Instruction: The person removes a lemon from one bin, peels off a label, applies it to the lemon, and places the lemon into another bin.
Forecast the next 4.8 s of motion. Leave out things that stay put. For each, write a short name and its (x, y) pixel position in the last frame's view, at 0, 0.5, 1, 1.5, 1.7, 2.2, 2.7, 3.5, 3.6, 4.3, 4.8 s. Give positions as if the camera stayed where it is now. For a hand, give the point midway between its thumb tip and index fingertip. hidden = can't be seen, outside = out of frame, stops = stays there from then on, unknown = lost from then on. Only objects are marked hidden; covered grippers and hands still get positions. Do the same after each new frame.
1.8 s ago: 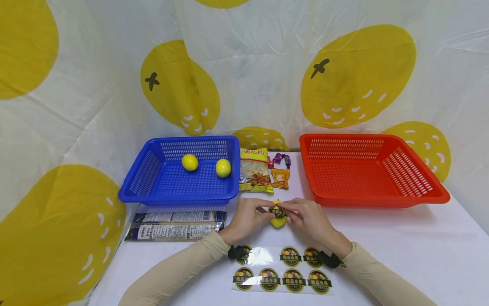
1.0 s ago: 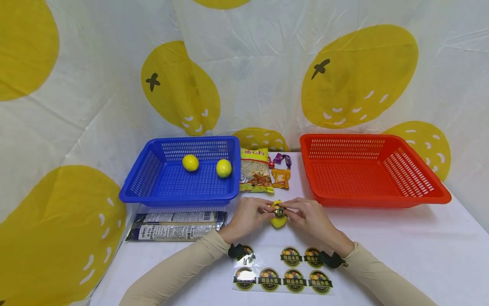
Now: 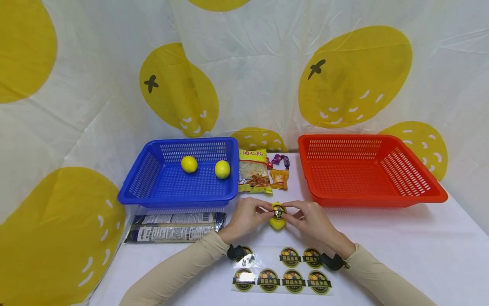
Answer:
yellow lemon: (277, 217) (278, 217) (277, 216) (278, 217) (281, 217) (306, 221) (352, 199) (374, 164) (374, 163) (355, 166) (356, 161)
round black and gold label: (278, 212) (280, 212) (279, 212) (280, 212) (283, 214) (307, 217) (355, 196) (377, 160) (377, 160) (357, 161) (358, 156)
left hand: (279, 212) (279, 213) (276, 211) (277, 210) (281, 209) (292, 200) (309, 188) (319, 178) stops
right hand: (287, 213) (284, 217) (280, 217) (281, 219) (284, 219) (309, 222) (356, 203) (380, 165) (378, 164) (358, 166) (359, 162)

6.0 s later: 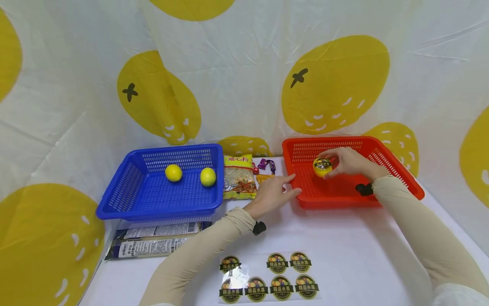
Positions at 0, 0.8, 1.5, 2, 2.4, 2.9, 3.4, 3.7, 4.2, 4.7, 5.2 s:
yellow lemon: (322, 167) (321, 171) (326, 177) stops
round black and gold label: (323, 164) (321, 168) (328, 174) stops
left hand: (304, 182) (304, 182) (304, 183) (304, 183) (304, 182) (304, 183) (297, 182) (280, 176) (233, 166) (206, 169) (202, 168)
right hand: (326, 168) (325, 173) (327, 176) (331, 174) (335, 167) (339, 168) (323, 174) (308, 172) (268, 175) (240, 186) (226, 189)

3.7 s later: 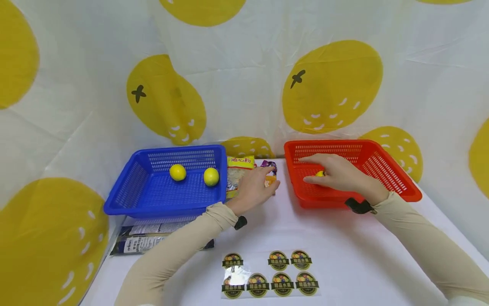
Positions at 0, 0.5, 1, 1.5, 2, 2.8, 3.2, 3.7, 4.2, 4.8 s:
yellow lemon: (212, 177) (212, 177) (212, 177) (212, 177) (212, 177) (213, 177) (213, 177) (209, 178) (201, 175) (206, 167)
left hand: (282, 175) (236, 165) (211, 168) (207, 167) (213, 173) (219, 177) (219, 177) (216, 178) (208, 175) (215, 167)
right hand: (308, 171) (270, 173) (243, 184) (229, 187) (226, 191) (227, 191) (227, 191) (227, 191) (231, 193) (257, 196)

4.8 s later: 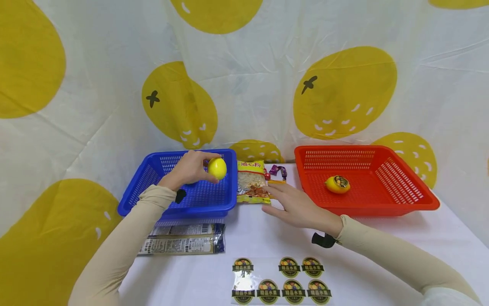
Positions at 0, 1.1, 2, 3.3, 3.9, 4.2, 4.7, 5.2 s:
yellow lemon: (217, 169) (267, 202) (273, 213) stops
left hand: (226, 170) (275, 203) (280, 217) (276, 214) stops
right hand: (268, 199) (280, 208) (279, 213) (283, 214) (281, 215) (281, 215) (281, 215) (285, 216)

